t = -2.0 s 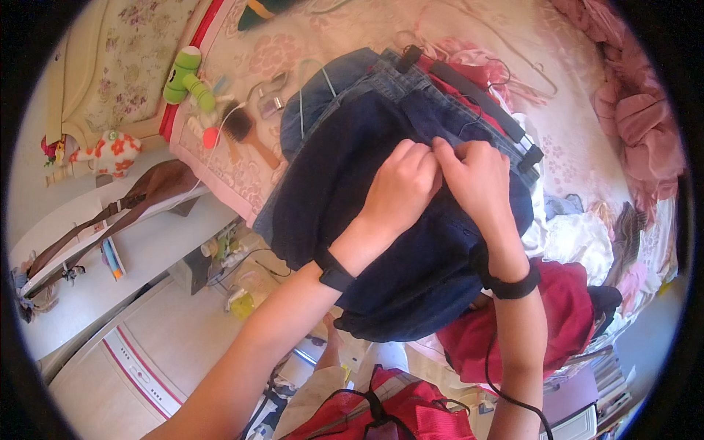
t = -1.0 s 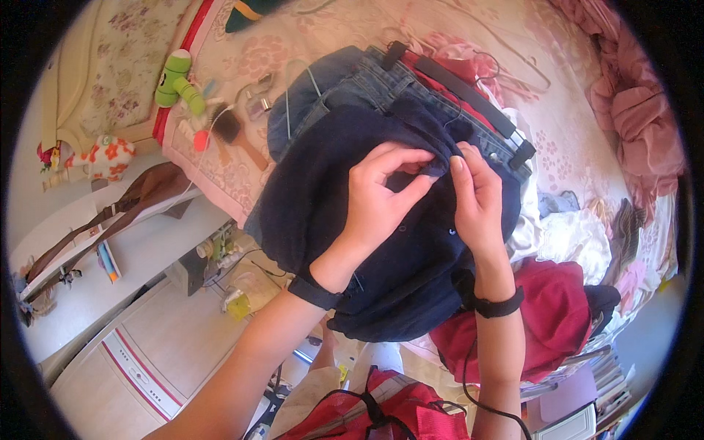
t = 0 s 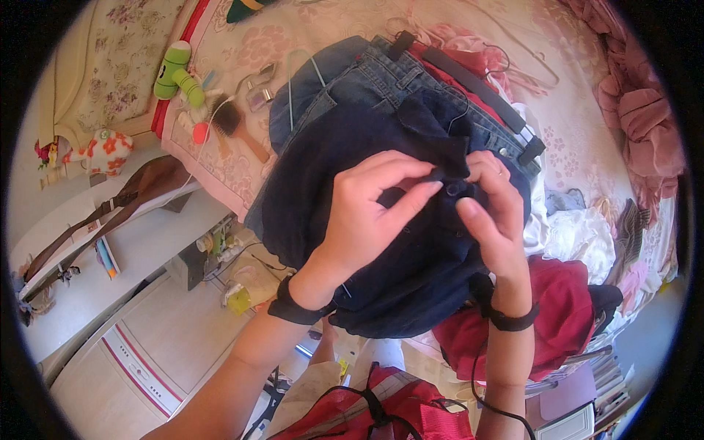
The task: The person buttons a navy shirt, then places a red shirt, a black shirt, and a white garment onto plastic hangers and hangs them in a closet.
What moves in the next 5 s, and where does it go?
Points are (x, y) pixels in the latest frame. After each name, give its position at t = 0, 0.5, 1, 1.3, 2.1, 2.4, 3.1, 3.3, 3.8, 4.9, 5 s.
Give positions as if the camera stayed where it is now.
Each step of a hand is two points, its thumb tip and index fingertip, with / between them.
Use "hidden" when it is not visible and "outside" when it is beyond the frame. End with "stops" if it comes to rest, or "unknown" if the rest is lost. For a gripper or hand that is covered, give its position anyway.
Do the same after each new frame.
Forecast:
navy shirt on a black hanger: (401, 236) (398, 232) (391, 222) (388, 220) (395, 206) (385, 213) (367, 216) (367, 216) (349, 225) (362, 232) (362, 232)
small purple perfume bottle: (260, 98) (260, 98) (260, 98) (260, 98) (260, 98) (260, 98) (260, 98) (260, 98) (241, 102) (420, 354) (422, 395)
left hand: (428, 188)/(428, 169) (408, 178)/(409, 163) (414, 170)/(417, 167) (412, 174)/(417, 172) (361, 124)/(321, 79) (349, 132)/(339, 112) (267, 93)/(248, 104) (270, 103)/(270, 110) (257, 106)/(256, 112) (373, 275)/(377, 248) (349, 262)/(346, 244)
right hand: (461, 199)/(461, 186) (440, 181)/(455, 181) (428, 170)/(452, 170) (434, 186)/(446, 175) (484, 161)/(521, 129) (473, 186)/(509, 182) (484, 218)/(497, 199) (484, 220)/(496, 201) (437, 252)/(440, 235) (430, 323)/(435, 264) (441, 381)/(431, 309)

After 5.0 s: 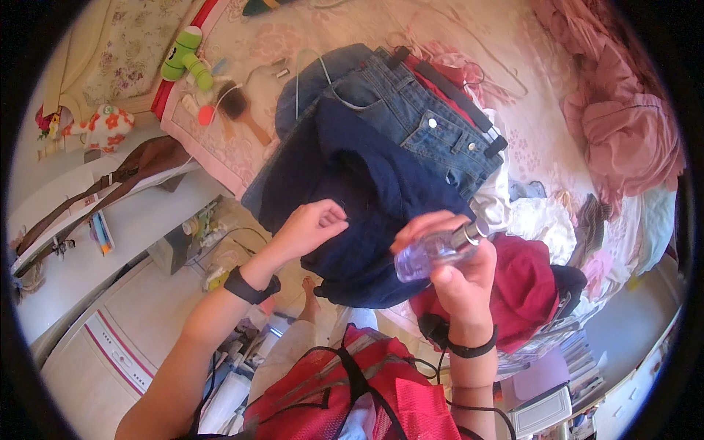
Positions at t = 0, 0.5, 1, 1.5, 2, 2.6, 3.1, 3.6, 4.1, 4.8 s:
navy shirt on a black hanger: (363, 203) (365, 217) (339, 322) (324, 284) (321, 291) (320, 289) (324, 289) (311, 285) (382, 210) (368, 186)
small purple perfume bottle: (433, 253) (491, 281) (443, 262) (412, 250) (392, 242) (468, 257) (462, 245) (449, 283) (506, 224) (278, 142)
left hand: (344, 231)/(341, 216) (347, 191)/(348, 201) (234, 422)/(251, 394) (186, 404)/(213, 372) (163, 417)/(196, 397) (153, 414)/(176, 394) (153, 416)/(175, 394) (155, 412)/(170, 391) (390, 70)/(425, 70) (277, 269)/(289, 261)
right hand: (437, 274)/(424, 234) (541, 285)/(462, 266) (434, 155)/(443, 186) (363, 165)/(396, 178) (371, 221)/(385, 256) (470, 230)/(459, 266) (462, 218)/(451, 250) (444, 263)/(438, 295) (504, 216)/(499, 210) (273, 150)/(281, 144)

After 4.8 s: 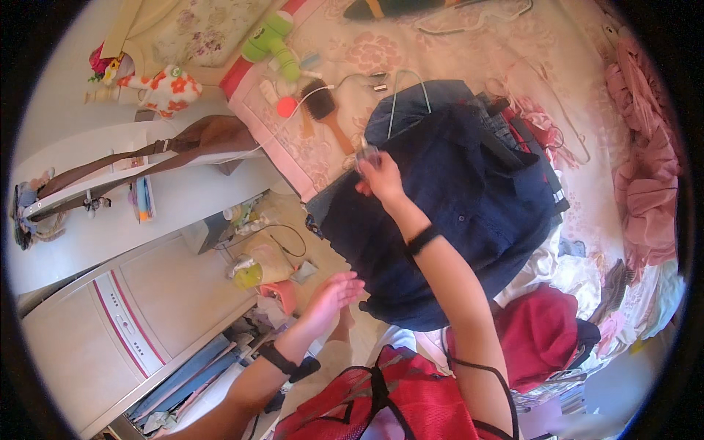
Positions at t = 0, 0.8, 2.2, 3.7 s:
small purple perfume bottle: (368, 156) (368, 116) (368, 116) hidden
left hand: (343, 281)/(354, 275) outside outside outside
right hand: (359, 163)/(365, 158) (446, 285)/(447, 282) (387, 399)/(389, 397) (520, 380)/(523, 384)

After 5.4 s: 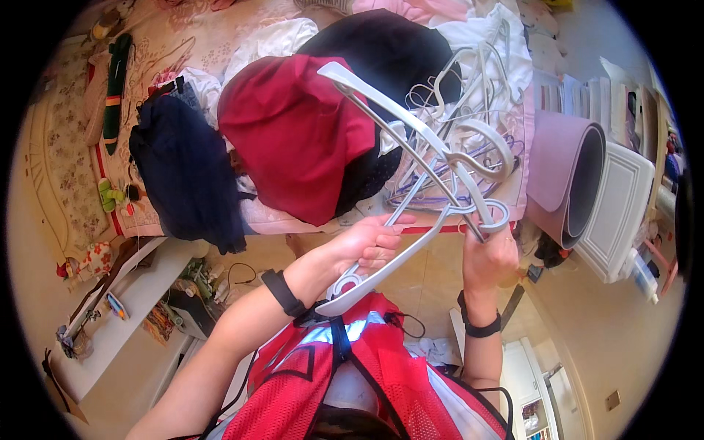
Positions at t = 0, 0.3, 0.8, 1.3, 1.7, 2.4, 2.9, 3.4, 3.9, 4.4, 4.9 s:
gray plastic hanger with metal bar: (424, 137) (430, 137) (370, 171) (382, 166) (454, 149) (474, 135) (278, 155) (206, 222) outside hidden hidden
light gray plastic hanger: (407, 231) (396, 249) (398, 244) (393, 238) (418, 227) (434, 141) (434, 141) (434, 141) hidden hidden hidden
red shirt: (295, 132) (295, 132) (295, 132) (295, 132) (295, 132) (293, 128) (283, 154) (269, 218) (181, 354) outside outside
left hand: (398, 230)/(413, 224) (400, 267)/(416, 258) (387, 253)/(398, 248) (384, 249)/(396, 242) (408, 242)/(415, 233) (334, 137)/(310, 109) (307, 249)/(309, 244) (313, 362)/(321, 347) outside/(216, 439) (215, 365)/(187, 334) (227, 383)/(228, 364)
right hand: (478, 221)/(492, 217) (496, 209)/(505, 211) (467, 220)/(490, 188) (488, 224)/(499, 233) (474, 227)/(492, 232) (470, 233)/(473, 217) (421, 225)/(423, 195) (321, 232)/(327, 222) (238, 390)/(235, 351) unknown

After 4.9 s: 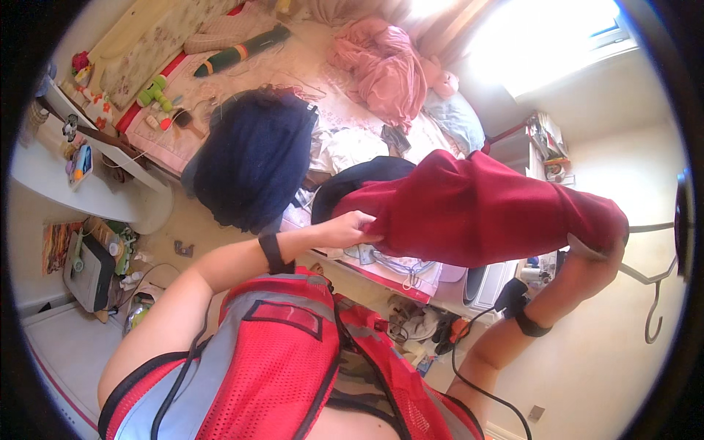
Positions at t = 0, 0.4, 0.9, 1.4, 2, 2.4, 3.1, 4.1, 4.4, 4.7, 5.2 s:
gray plastic hanger with metal bar: (649, 255) (617, 227) (575, 230) (578, 228) (542, 194) (564, 214) (557, 213) (558, 207) (546, 201) (537, 197) (560, 176)
red shirt: (479, 211) (457, 225) (460, 211) (474, 186) (418, 224) (428, 224) (428, 227) (435, 210) (443, 206) (461, 218) (445, 223)
left hand: (376, 240)/(382, 230) (500, 162)/(505, 178) (548, 128)/(546, 126) (557, 115)/(559, 91) (401, 189)/(393, 164) (395, 191)/(403, 176) (402, 179)/(386, 185) (432, 126)/(436, 146) (461, 115)/(466, 130) (525, 140)/(527, 150) (400, 165)/(393, 146)
right hand: (588, 223)/(611, 213) (550, 214)/(557, 199) (488, 226)/(509, 217) (522, 222)/(531, 203) (499, 207)/(502, 191) (516, 216)/(523, 200) (515, 224)/(518, 211) (519, 211)/(521, 196) (485, 221)/(495, 213) (448, 215)/(467, 200) (499, 214)/(498, 172)

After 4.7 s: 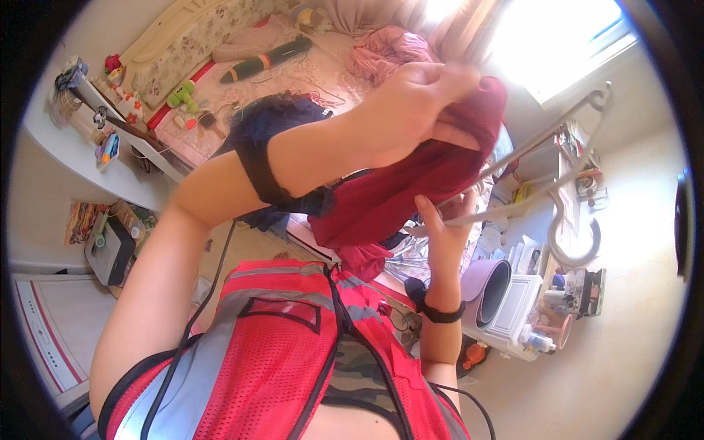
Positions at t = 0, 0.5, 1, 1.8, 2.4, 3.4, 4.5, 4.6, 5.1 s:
gray plastic hanger with metal bar: (537, 176) (555, 136) (534, 130) (489, 134) (363, 164) (312, 177) (361, 179) (373, 179) (394, 164)
red shirt: (407, 187) (397, 197) (394, 206) (373, 209) (311, 197) (348, 203) (352, 231) (351, 233) (363, 219)
left hand: (470, 74)/(487, 95) (367, 146)/(370, 131) (369, 227)/(381, 216) (325, 180)/(364, 182) (278, 191)/(309, 167) (355, 224)/(387, 208) (335, 216)/(330, 183) (327, 214)/(323, 185) (333, 196)/(334, 167)
right hand: (421, 200)/(447, 183) (473, 189)/(477, 143) (461, 214)/(452, 156) (442, 234)/(440, 197) (376, 268)/(364, 237) (337, 287)/(325, 247) (365, 302)/(358, 300) (373, 299)/(366, 296) (407, 304)/(397, 297)

